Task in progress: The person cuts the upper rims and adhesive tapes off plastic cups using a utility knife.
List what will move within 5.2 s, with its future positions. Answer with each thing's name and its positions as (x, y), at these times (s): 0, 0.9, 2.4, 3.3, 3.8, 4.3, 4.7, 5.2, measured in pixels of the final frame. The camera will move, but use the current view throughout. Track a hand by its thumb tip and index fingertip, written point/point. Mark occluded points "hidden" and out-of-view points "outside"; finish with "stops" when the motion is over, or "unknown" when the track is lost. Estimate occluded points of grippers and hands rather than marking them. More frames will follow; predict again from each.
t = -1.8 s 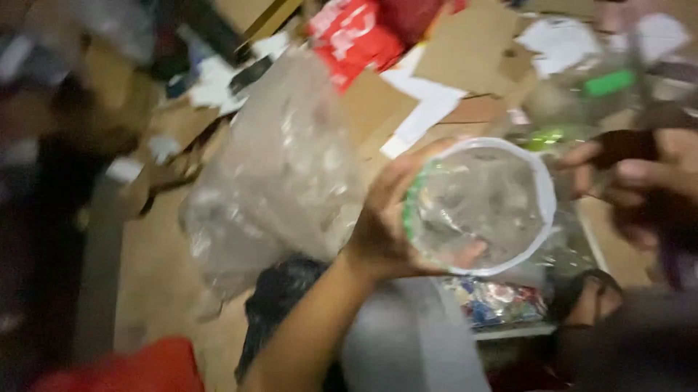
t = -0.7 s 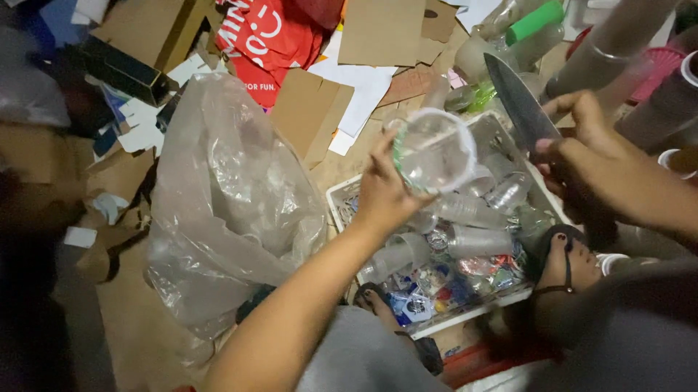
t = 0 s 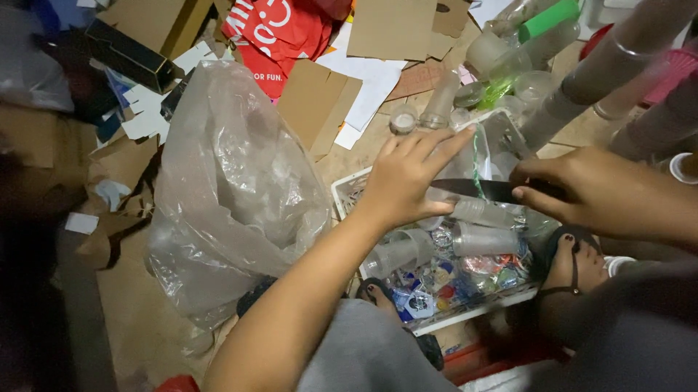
clear plastic cup with green-trimmed rim: (458, 172) (462, 174) (478, 192) (449, 208) (446, 206) (443, 201) (447, 200) (455, 204)
dark-bladed knife with metal handle: (521, 193) (541, 193) (569, 172) (560, 208) (560, 210) (566, 207) (565, 208) (555, 208)
left hand: (445, 212)/(470, 131) (452, 210)/(450, 128) (465, 232)/(474, 147) (430, 249)/(463, 162) (428, 248)/(460, 161) (426, 242)/(456, 152) (430, 244)/(460, 155) (436, 247)/(472, 154)
right hand: (529, 197)/(527, 195) (555, 209)/(555, 196) (527, 204)/(538, 191) (568, 209)/(555, 209) (568, 212)/(555, 206) (579, 211)/(564, 203) (578, 211)/(563, 203) (560, 209)/(545, 206)

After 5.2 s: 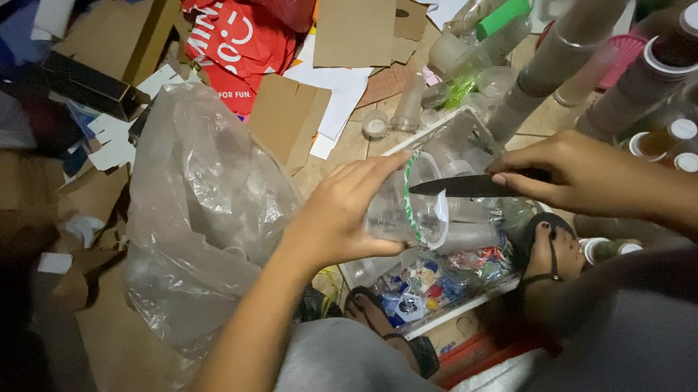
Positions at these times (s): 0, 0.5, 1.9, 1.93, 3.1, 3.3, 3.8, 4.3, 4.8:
clear plastic cup with green-trimmed rim: (405, 203) (395, 195) (401, 196) (402, 196) (379, 175) (386, 178) (404, 184) (398, 180) (379, 163)
dark-bladed knife with metal handle: (504, 184) (500, 184) (485, 189) (485, 189) (490, 176) (491, 175) (481, 182) (479, 177) (493, 159)
left hand: (399, 247)/(407, 153) (388, 242)/(392, 147) (405, 236)/(406, 149) (406, 236)/(407, 149) (385, 215)/(370, 128) (398, 214)/(379, 132) (411, 217)/(404, 138) (406, 210)/(392, 134) (386, 200)/(361, 121)
right hand: (508, 185)/(496, 183) (504, 183)/(494, 187) (490, 190)/(479, 190) (488, 190)/(479, 190) (494, 175)/(486, 174) (492, 175)/(487, 177) (483, 180)/(476, 180) (474, 178)/(471, 180) (492, 160)/(487, 171)

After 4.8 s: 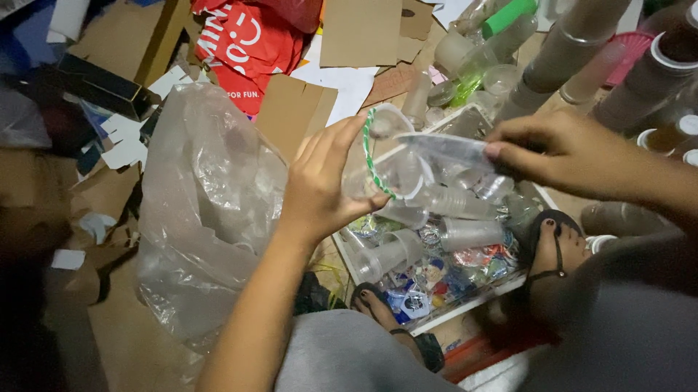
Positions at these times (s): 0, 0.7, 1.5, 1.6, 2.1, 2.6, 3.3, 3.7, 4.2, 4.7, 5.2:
clear plastic cup with green-trimmed rim: (382, 158) (434, 195) (451, 168) (450, 169) (442, 164) (436, 159) (401, 147) (382, 127) (380, 122) (391, 131) (367, 127)
dark-bladed knife with metal handle: (495, 155) (523, 136) (504, 113) (502, 116) (503, 113) (506, 114) (493, 153) (491, 154) (486, 159) (489, 147) (483, 162)
left hand: (389, 195)/(364, 116) (427, 233)/(426, 143) (416, 186)/(390, 140) (401, 164)/(414, 151) (405, 149)/(457, 151) (393, 147)/(443, 150) (360, 138)/(410, 132) (364, 144)/(384, 137) (369, 149)/(371, 132) (382, 157)/(371, 137) (352, 144)/(364, 131)
right hand: (494, 155)/(489, 166) (506, 177)/(507, 156) (485, 158)/(485, 134) (484, 160)/(485, 139) (482, 157)/(485, 138) (482, 160)/(493, 139) (490, 137)/(457, 122) (487, 140)/(451, 120) (476, 141)/(441, 123) (481, 129)/(446, 107) (478, 148)/(445, 123)

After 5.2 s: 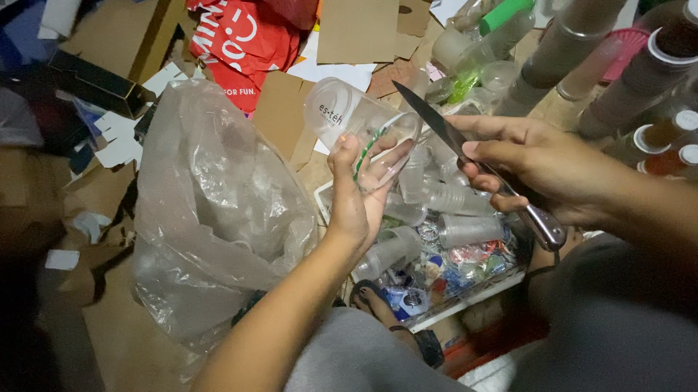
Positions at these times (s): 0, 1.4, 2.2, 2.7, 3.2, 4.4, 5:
clear plastic cup with green-trimmed rim: (362, 127) (362, 124) (364, 140) (372, 141) (372, 144) (376, 128) (379, 128)
dark-bladed knife with metal handle: (478, 162) (479, 156) (467, 159) (467, 156) (464, 152) (464, 138) (471, 140)
left hand: (348, 144)/(359, 132) (364, 154)/(349, 133) (372, 160)/(350, 149) (382, 161)/(364, 157) (381, 162)/(355, 164) (382, 142)/(354, 142) (387, 139)/(358, 142)
right hand: (472, 148)/(440, 124) (470, 140)/(437, 119) (462, 146)/(433, 125) (465, 142)/(432, 120) (465, 140)/(431, 116) (464, 129)/(437, 101) (468, 128)/(442, 98)

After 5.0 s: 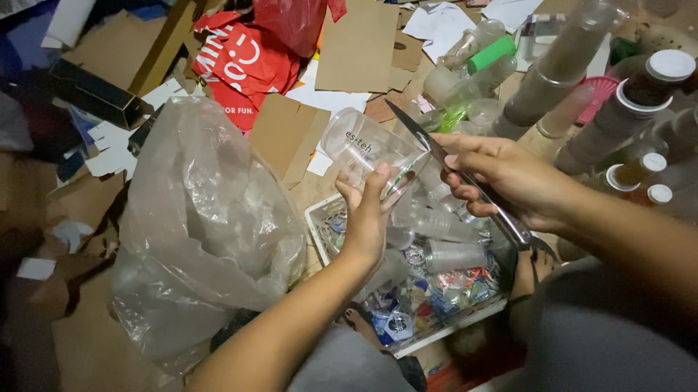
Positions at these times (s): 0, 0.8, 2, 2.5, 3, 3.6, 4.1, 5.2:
clear plastic cup with green-trimmed rim: (374, 155) (378, 150) (386, 154) (374, 155) (404, 158) (403, 160) (405, 159) (403, 152)
dark-bladed knife with metal handle: (458, 172) (466, 170) (459, 180) (483, 154) (487, 158) (487, 163) (488, 160) (484, 168)
left hand: (381, 166)/(354, 166) (388, 171)/(358, 163) (406, 176)/(362, 160) (392, 176)/(352, 162) (432, 195)/(363, 153) (429, 196)/(362, 155) (426, 195)/(369, 154) (412, 187)/(361, 148)
right hand: (455, 161)/(433, 132) (463, 157)/(433, 137) (456, 167)/(427, 141) (472, 158)/(459, 130) (473, 169)/(462, 130) (477, 185)/(465, 117) (473, 189)/(464, 120) (470, 190)/(460, 129)

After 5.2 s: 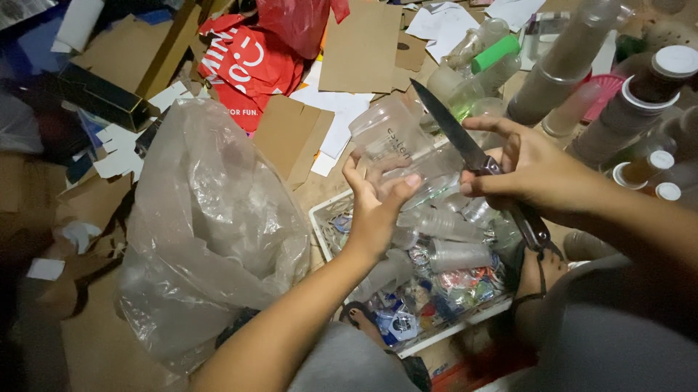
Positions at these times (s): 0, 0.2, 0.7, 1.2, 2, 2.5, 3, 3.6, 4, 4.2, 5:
clear plastic cup with green-trimmed rim: (402, 150) (404, 149) (325, 148) (369, 159) (380, 160) (377, 156) (373, 152) (370, 147) (371, 142) (383, 147) (362, 146)
dark-bladed knife with metal handle: (483, 166) (482, 166) (486, 153) (474, 143) (462, 179) (461, 173) (464, 169) (461, 161) (462, 162) (460, 163) (459, 168)
left hand: (411, 185)/(361, 147) (409, 184)/(359, 146) (323, 154)/(329, 152) (374, 164)/(359, 165) (381, 164)/(372, 166) (362, 166)/(366, 161) (361, 166)/(366, 157) (365, 163)/(362, 156) (378, 163)/(361, 150) (391, 168)/(356, 148) (354, 161)/(353, 155)
right hand: (469, 187)/(459, 127) (470, 189)/(459, 128) (469, 169)/(462, 119) (454, 155)/(465, 107) (453, 162)/(430, 142) (452, 159)/(423, 130) (455, 154)/(427, 124) (454, 147)/(424, 116) (455, 145)/(427, 114) (453, 146)/(424, 114) (452, 151)/(423, 121)

